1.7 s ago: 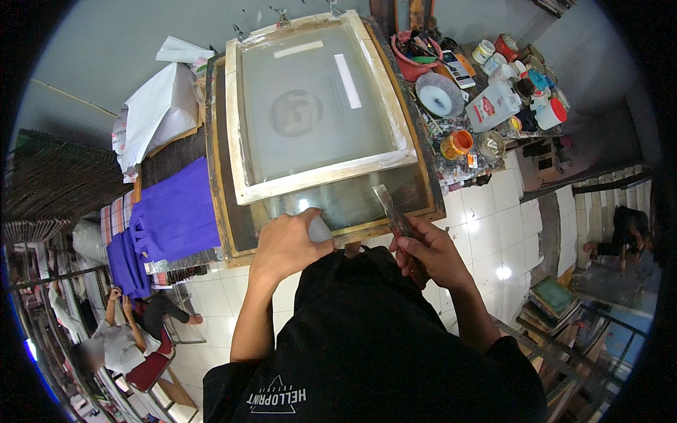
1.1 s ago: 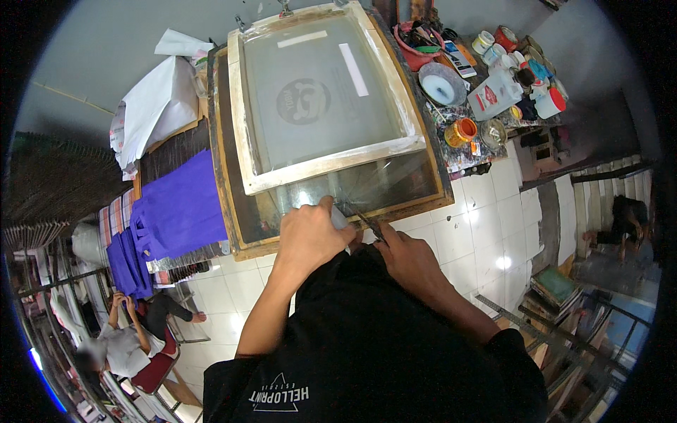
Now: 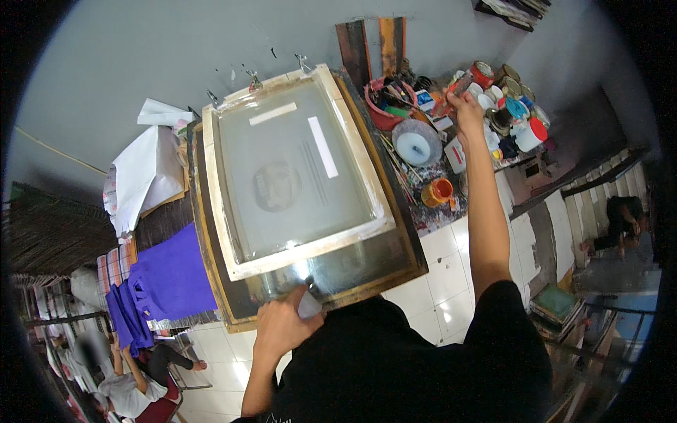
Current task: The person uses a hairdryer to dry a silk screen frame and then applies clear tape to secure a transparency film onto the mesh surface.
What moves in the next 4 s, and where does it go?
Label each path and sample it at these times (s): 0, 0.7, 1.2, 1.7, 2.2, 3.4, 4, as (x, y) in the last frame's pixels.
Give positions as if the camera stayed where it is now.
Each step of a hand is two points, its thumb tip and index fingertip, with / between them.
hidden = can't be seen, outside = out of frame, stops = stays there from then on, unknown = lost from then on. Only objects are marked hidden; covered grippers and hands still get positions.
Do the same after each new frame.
roll of clear tape: (308, 307) (308, 310) (307, 309) (305, 304) (169, 234) (188, 203) (188, 203)
metal knife: (460, 87) (415, 87) hidden hidden hidden hidden hidden
strip of clear tape: hidden hidden (336, 294) (329, 292) (372, 258) (379, 263) (380, 257)
left hand: (322, 314)/(304, 287) (323, 321)/(305, 290) (321, 319)/(305, 288) (319, 320)/(305, 288) (179, 233)/(167, 212) (375, 286)/(368, 291) (364, 291)/(356, 288)
right hand: (446, 93)/(447, 88) (411, 92)/(418, 91) (362, 284)/(371, 280) (343, 280)/(341, 282) (358, 285)/(360, 283) (375, 297)/(372, 291) (395, 229)/(397, 231)

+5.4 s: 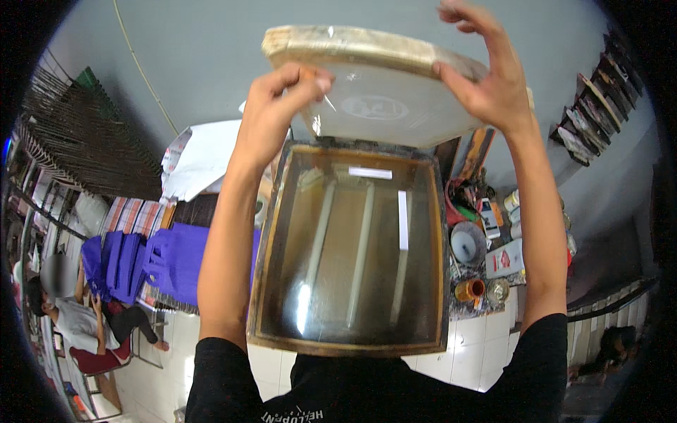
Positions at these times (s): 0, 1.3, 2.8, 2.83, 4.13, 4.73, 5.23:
wooden silk screen frame: (391, 93) (381, 67) stops
strip of clear tape: (323, 106) (343, 47) (339, 51) (339, 50) (335, 58) (336, 58) (330, 58)
left hand: (326, 88)/(320, 100) (338, 81)/(333, 79) (336, 82)/(325, 80) (336, 82)/(325, 80) (329, 84)/(323, 78) (324, 83)/(320, 79) (314, 82)/(315, 81)
right hand: (444, 58)/(447, 12) (352, 18)/(359, 12) (352, 18)/(353, 6) (353, 16)/(355, 4) (340, 35)/outside (330, 66)/(333, 27) (329, 61)/(338, 25)

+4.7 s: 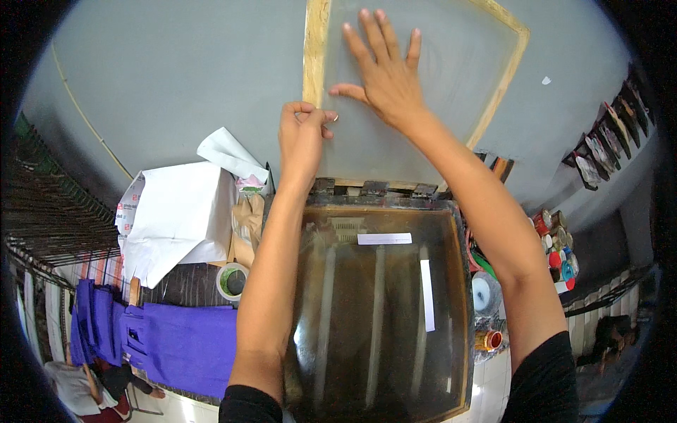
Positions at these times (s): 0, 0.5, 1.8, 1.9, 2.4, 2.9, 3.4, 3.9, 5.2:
purple tote bag: (190, 345) (190, 345) (190, 345) (190, 345) (190, 345) (190, 345) (190, 345) (190, 345) (323, 368)
left hand: (320, 114)/(313, 107) (305, 114)/(305, 111) (352, 25)/outside (359, 22)/outside (333, 247)/(325, 204) (385, 157)/(373, 95) (400, 174)/(413, 139) (214, 403)/(201, 392) (351, 409)/(371, 400)
right hand: (330, 87)/(340, 25) (328, 80)/(349, 23) (365, 356)/(384, 322) (367, 355)/(386, 323) (367, 346)/(382, 315) (367, 345)/(380, 314) (372, 341)/(380, 315) (384, 332)/(388, 308) (420, 328)/(417, 314)

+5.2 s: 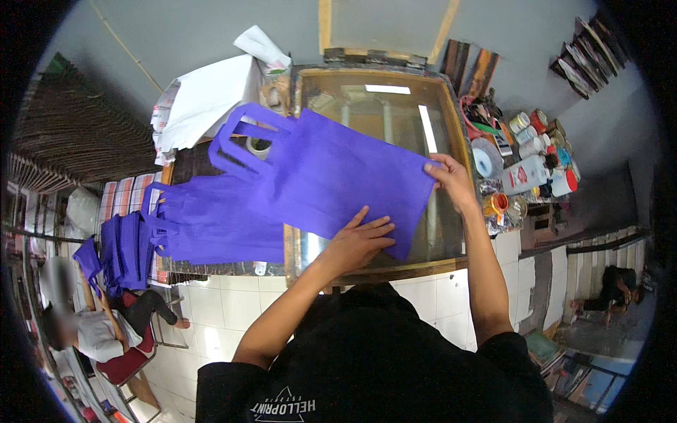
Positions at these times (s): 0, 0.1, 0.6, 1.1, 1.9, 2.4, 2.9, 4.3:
purple tote bag: (347, 182) (350, 178) (365, 182) (472, 144) (361, 104) (199, 208) (202, 217) (202, 217)
purple tote bag: hidden hidden hidden (380, 184) (470, 191) (346, 191) (346, 206) (346, 203)
left hand: (373, 250)/(392, 238) (368, 258)/(387, 239) (276, 204)/(276, 212) (322, 209)/(295, 185) (284, 153)/(308, 127) (180, 249)/(178, 247) (313, 200)/(299, 170) (399, 186)/(394, 158)
right hand: (431, 164)/(427, 158) (429, 179)/(429, 170) (441, 169)/(438, 164) (532, 117)/(526, 108) outside (377, 186)/(382, 164) (402, 229)/(410, 197) (421, 265)/(419, 238)

